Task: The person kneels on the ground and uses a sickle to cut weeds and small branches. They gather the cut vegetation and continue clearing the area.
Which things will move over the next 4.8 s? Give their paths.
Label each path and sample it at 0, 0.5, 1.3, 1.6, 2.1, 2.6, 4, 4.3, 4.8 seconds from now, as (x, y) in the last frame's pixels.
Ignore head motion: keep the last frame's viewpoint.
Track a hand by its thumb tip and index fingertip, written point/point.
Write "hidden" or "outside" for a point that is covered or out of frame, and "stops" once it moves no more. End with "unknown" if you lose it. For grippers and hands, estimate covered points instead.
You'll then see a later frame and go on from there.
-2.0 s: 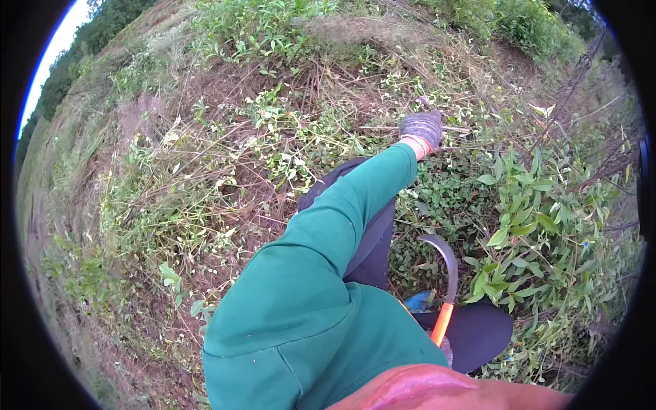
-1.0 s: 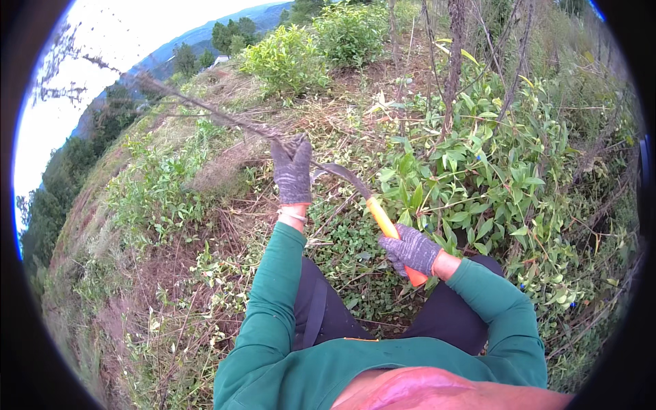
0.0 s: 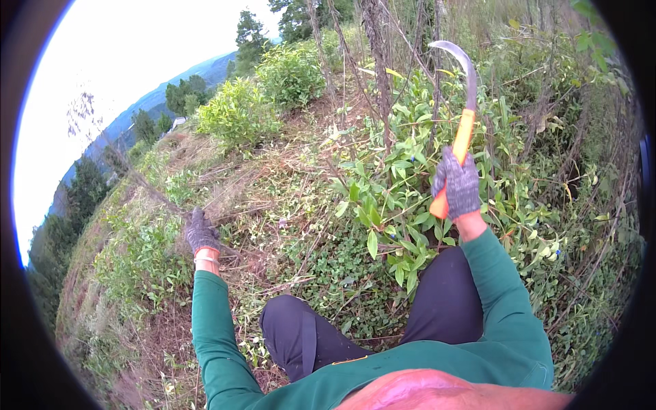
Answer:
sickle with orange handle: (468, 113) (308, 136) (278, 208) (340, 231) (332, 157) (365, 183) (367, 291) (473, 175) (440, 98)
bundle of bushy dry stalks: (378, 51) (240, 76) (189, 154) (197, 181) (210, 178) (146, 258) (230, 227) (163, 249) (296, 244)
thin dark dry stalk: hidden hidden hidden hidden hidden (375, 101) (375, 101) (375, 101) (397, 26)
left hand: (196, 208)/(202, 214) (254, 92)/(209, 106) (217, 152)/(218, 153) (241, 187)/(235, 182) (239, 164)/(252, 166) (177, 257)/(180, 260) (247, 232)/(250, 232) (195, 284)/(186, 282) (238, 235)/(229, 229)
right hand: (442, 155)/(442, 160) (311, 183)/(319, 183) (305, 260)/(313, 255) (372, 285)/(376, 275) (356, 200)/(364, 190) (377, 229)/(385, 227) (392, 329)/(398, 323) (458, 237)/(459, 233) (433, 132)/(432, 140)

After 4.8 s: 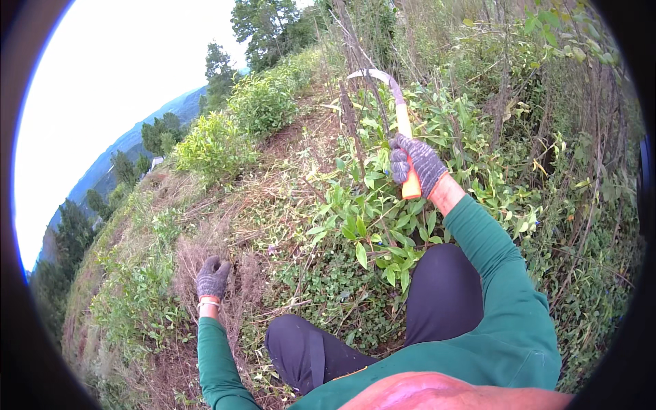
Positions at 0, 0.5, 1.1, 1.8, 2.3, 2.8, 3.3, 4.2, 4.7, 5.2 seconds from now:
sickle with orange handle: (401, 107) (378, 187) (345, 260) (584, 173) (485, 183) (492, 256) (453, 237) (496, 230) (471, 205) (427, 206)
thin dark dry stalk: (354, 46) (248, 105) (223, 197) hidden hidden hidden hidden hidden hidden hidden
thin leafy weed sprig: hidden hidden hidden hidden hidden (384, 161) (344, 180) (252, 135) hidden hidden
leafy weed stems with blue flowers: hidden hidden hidden hidden hidden hidden (423, 258) (423, 258) (427, 210) (416, 238)
left hand: (230, 264)/(220, 260) (270, 99)/(251, 85) (233, 178)/(244, 181) (286, 190)/(283, 181) (432, 160)/(424, 140) (392, 164)/(385, 161) (396, 226)/(393, 193) (235, 148)/(244, 142) (394, 206)/(398, 182) (387, 219)/(393, 211)
right hand: (399, 140)/(399, 147) (381, 239)/(384, 242) (369, 305)/(374, 300) (544, 204)/(533, 192) (484, 209)/(484, 206) (488, 275)/(493, 271) (456, 262)/(457, 254) (486, 257)/(485, 261) (470, 235)/(470, 228) (440, 226)/(443, 222)

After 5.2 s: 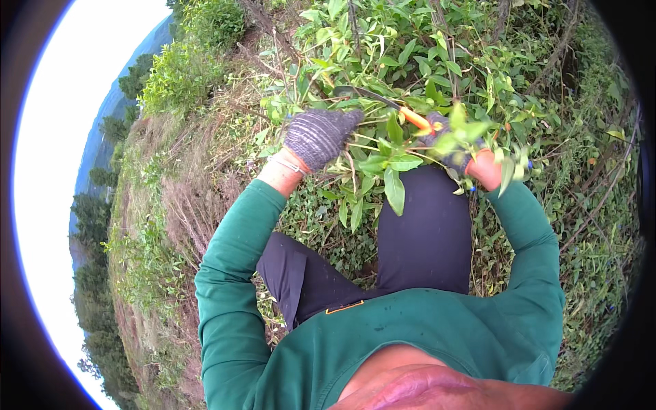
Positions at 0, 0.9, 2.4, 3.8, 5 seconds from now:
sickle with orange handle: (403, 110) (364, 86) (368, 64) (451, 187) hidden
leafy weed stems with blue flowers: (390, 152) (223, 119) (163, 237) (214, 287) (214, 287)
bunch of leafy green weeds: hidden hidden hidden (343, 134) (334, 163)
left hand: (345, 131)/(354, 119) (225, 127)/(229, 125) (168, 255)/(165, 257) (373, 181)/(361, 169) (333, 201)/(326, 192)
right hand: (420, 138)/(427, 131) (379, 123)/(391, 118) (371, 117)/(381, 106) (452, 203)/(462, 201) (435, 208)/(433, 201)

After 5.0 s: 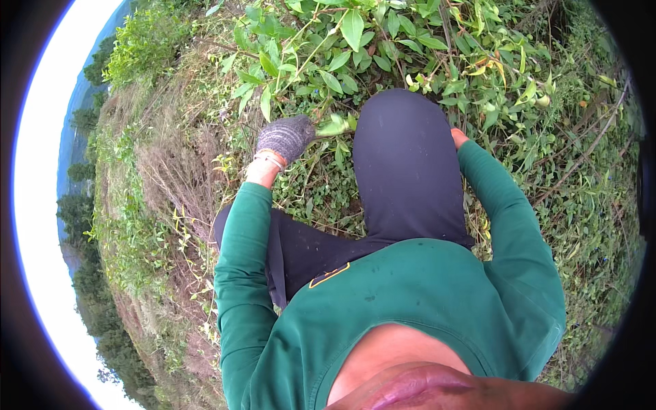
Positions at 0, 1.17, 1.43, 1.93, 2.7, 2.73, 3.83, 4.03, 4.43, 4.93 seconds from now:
sickle with orange handle: hidden (498, 113) (453, 109) (442, 102) (378, 117) (375, 118) (396, 82) (399, 91) (405, 99) (412, 110)
bunch of leafy green weeds: (313, 87) (240, 93) (211, 181) (198, 252) (198, 252) (198, 252) (198, 252) hidden hidden hidden
bunch of dry brown sticks: hidden hidden hidden hidden (214, 48) (214, 48) (214, 48) (214, 48) (226, 75) (245, 120)
left hand: (314, 132)/(305, 124) (184, 131)/(180, 131) (161, 266)/(161, 265) (193, 260)/(191, 261) (359, 106)/(354, 101) (354, 107)/(349, 102) (164, 244)/(160, 250) (200, 141)/(194, 136) (247, 66)/(248, 61) (216, 108)/(220, 111)
right hand: (421, 140)/(418, 133) (489, 146)/(498, 154) (450, 130)/(457, 139) (440, 138)/(441, 138) (435, 160)/(440, 162) (437, 162)/(441, 163) (438, 131)/(431, 119) (407, 110)/(403, 101) (391, 109)/(393, 105) (415, 129)/(418, 129)

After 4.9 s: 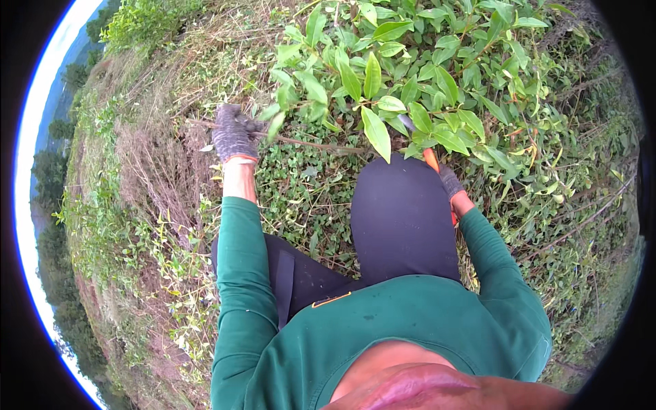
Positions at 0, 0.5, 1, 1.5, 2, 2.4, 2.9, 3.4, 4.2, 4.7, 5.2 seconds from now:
sickle with orange handle: (426, 151) (407, 127) (403, 148) (405, 141) (399, 142) (394, 120) (443, 133) hidden hidden (381, 123) (393, 133)
bunch of dry brown sticks: (272, 137) (265, 136) (311, 44) (272, 131) (270, 158) (277, 148) (268, 164) (263, 151) (199, 148) (227, 118) (216, 134)
left hand: (230, 106)/(233, 111) (255, 94)/(250, 82) (332, 48)/(322, 40) (262, 120)/(258, 114) (260, 153)/(260, 148) (249, 131)/(254, 128) (250, 111)/(248, 103) (275, 114)/(259, 98) (210, 124)/(211, 122) (271, 104)/(269, 94) (256, 116)/(263, 118)
right hand: (426, 171)/(427, 171) (420, 131)/(425, 130) (409, 146)/(415, 144) (411, 145)/(418, 142) (394, 147)/(402, 143) (388, 141)/(397, 137) (433, 149)/(434, 156) (398, 155)/(403, 156) (398, 139)/(400, 135) (385, 134)/(384, 127) (393, 154)/(395, 148)

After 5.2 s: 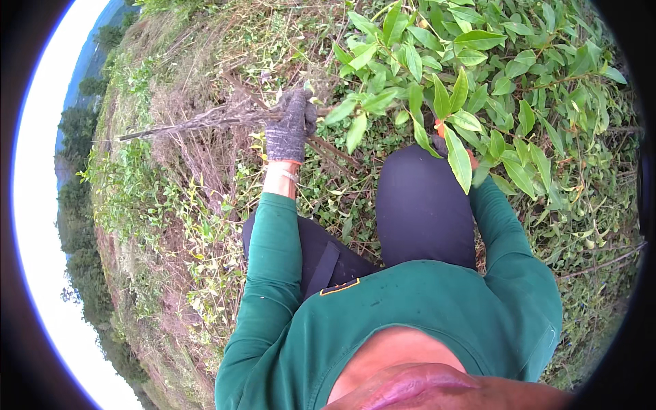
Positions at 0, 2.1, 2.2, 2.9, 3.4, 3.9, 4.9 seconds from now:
sickle with orange handle: (439, 123) (499, 150) (504, 150) (560, 162) (537, 85) (502, 41) (531, 101)
slender green weed stem: hidden hidden hidden hidden outside outside (228, 35)
left hand: (303, 95)/(310, 98) (285, 135)/(284, 131) (313, 122)/(311, 117) (331, 39)/(325, 36) (409, 11)/outside (367, 11)/outside (231, 59)/(227, 56)
right hand: (437, 145)/(439, 139) (493, 179)/(495, 173) (494, 178)/(496, 173) (557, 193)/(563, 188) (516, 124)/(518, 126) (488, 88)/(484, 79) (504, 140)/(504, 143)

